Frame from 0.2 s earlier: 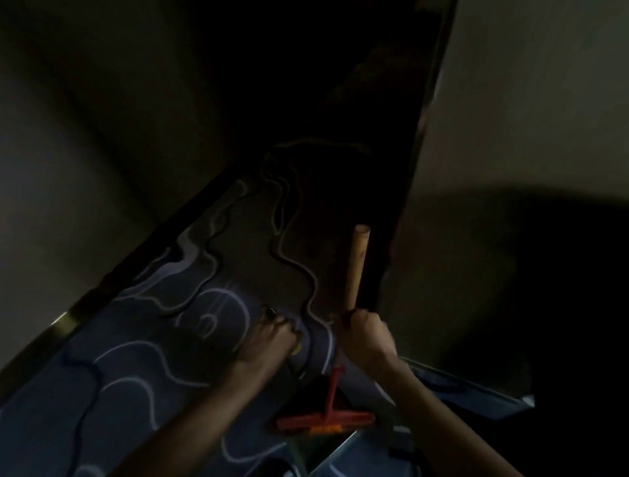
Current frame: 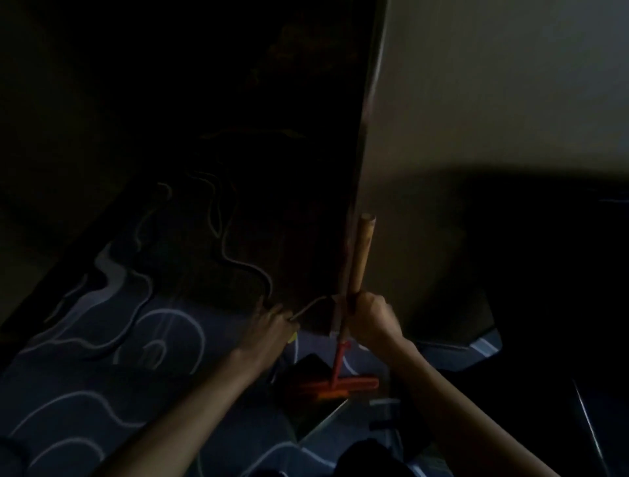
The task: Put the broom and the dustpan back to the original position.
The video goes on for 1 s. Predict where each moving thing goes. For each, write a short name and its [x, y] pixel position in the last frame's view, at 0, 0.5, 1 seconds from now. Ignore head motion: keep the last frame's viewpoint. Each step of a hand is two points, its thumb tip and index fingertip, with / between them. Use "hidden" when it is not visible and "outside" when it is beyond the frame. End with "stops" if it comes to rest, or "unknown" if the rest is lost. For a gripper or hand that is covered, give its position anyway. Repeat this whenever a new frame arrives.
red broom with wooden handle: [349, 317] [380, 283] [378, 277]
dark long-handled dustpan: [307, 395] [337, 325] [348, 310]
left hand: [270, 349]/[276, 345] [308, 323]/[317, 313] [345, 304]/[345, 305]
right hand: [339, 299]/[344, 313] [377, 257]/[379, 265] [382, 249]/[380, 257]

